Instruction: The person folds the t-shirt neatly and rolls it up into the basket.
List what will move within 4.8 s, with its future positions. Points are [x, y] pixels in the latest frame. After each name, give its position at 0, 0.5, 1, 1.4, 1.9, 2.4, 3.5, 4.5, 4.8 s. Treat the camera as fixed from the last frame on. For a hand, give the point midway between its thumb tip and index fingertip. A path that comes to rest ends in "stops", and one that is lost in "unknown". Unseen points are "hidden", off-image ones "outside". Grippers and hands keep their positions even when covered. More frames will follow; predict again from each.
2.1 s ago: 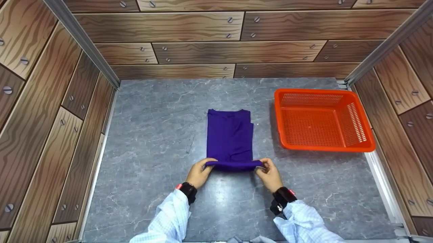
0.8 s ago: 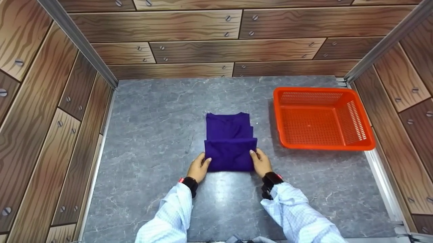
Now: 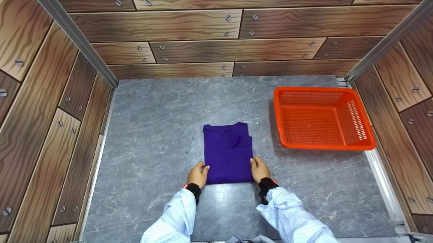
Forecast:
purple t-shirt: [227, 153] [228, 156] [228, 155] [228, 155] [228, 155] [228, 158] [227, 153] [228, 163] [230, 164]
left hand: [214, 168] [214, 171] [225, 166] unknown

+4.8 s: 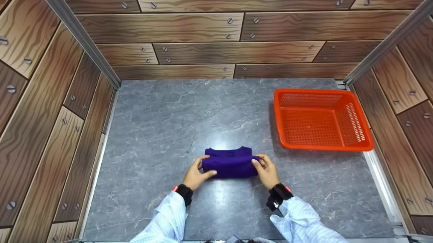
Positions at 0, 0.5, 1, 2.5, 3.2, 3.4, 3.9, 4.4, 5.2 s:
purple t-shirt: [230, 163] [230, 164] [228, 166] [227, 164] [227, 164] [227, 164] [227, 164] [227, 163] [237, 153]
right hand: [258, 161] [253, 169] [252, 164] [245, 158] [241, 162] [247, 159] [257, 163] [253, 164] [262, 154]

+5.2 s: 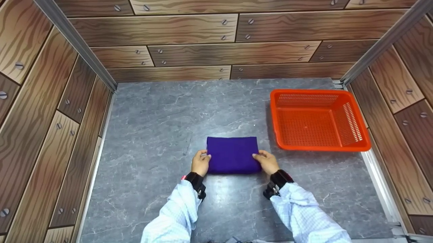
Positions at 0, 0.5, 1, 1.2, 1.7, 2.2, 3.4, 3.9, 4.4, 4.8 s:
purple t-shirt: [233, 155] [246, 139] [272, 125] [281, 124] [293, 123] [303, 124] [309, 126] [306, 128] stops
left hand: [216, 156] [227, 138] [251, 124] [260, 124] [274, 124] [285, 128] [296, 132] stops
right hand: [259, 155] [273, 142] [298, 131] [307, 129] [320, 128] [331, 128] [335, 130] [332, 132] stops

